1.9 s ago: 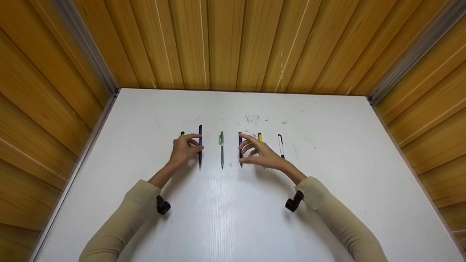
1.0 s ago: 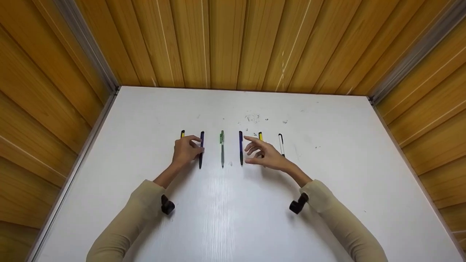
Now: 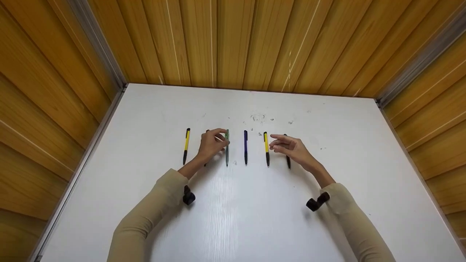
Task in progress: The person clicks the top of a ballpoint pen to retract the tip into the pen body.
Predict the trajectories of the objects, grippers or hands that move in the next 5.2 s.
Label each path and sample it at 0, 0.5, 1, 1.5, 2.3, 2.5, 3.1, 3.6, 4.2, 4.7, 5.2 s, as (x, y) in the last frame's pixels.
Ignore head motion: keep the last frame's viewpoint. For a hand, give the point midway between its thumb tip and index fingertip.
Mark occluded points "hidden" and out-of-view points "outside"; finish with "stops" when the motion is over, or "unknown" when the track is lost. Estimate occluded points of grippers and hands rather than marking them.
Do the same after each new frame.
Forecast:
green translucent pen: (227, 148) (227, 148) (228, 147) (232, 145) (240, 148) (242, 150) stops
left hand: (232, 140) (235, 145) (234, 144) (236, 142) (244, 146) stops
right hand: (277, 145) (276, 145) (274, 144) (268, 145) (254, 148) (251, 149) (248, 150) (248, 148) (246, 149) stops

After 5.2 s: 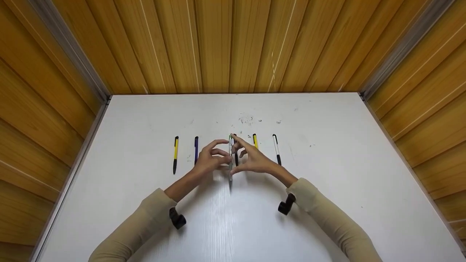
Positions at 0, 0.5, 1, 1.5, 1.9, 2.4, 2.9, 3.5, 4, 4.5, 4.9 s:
green translucent pen: (231, 157) (232, 158) (233, 158) (233, 159) (231, 159) (229, 158) (227, 155) (220, 151) (216, 154) stops
left hand: (234, 152) (235, 153) (236, 154) (236, 154) (235, 154) (232, 152) (230, 149) (224, 146) (221, 149) (221, 150) (225, 143)
right hand: (235, 155) (235, 156) (238, 156) (238, 155) (238, 154) (235, 154) (240, 152) (250, 150) (254, 152) (256, 151) (261, 149)

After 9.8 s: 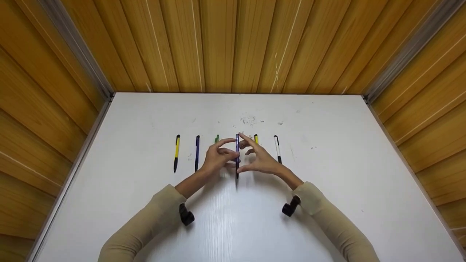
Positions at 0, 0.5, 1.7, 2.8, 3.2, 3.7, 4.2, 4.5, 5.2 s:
right hand: (242, 154) (241, 155) (240, 154) (240, 154) (242, 153) (245, 152) (254, 149) (262, 150) (268, 151)

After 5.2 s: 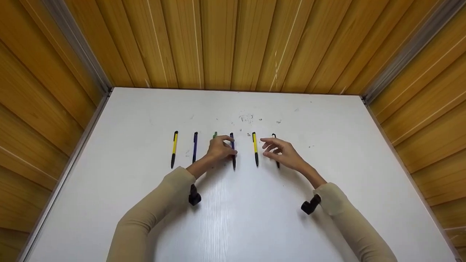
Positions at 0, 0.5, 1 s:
right hand: (266, 149) (267, 149) (275, 149)

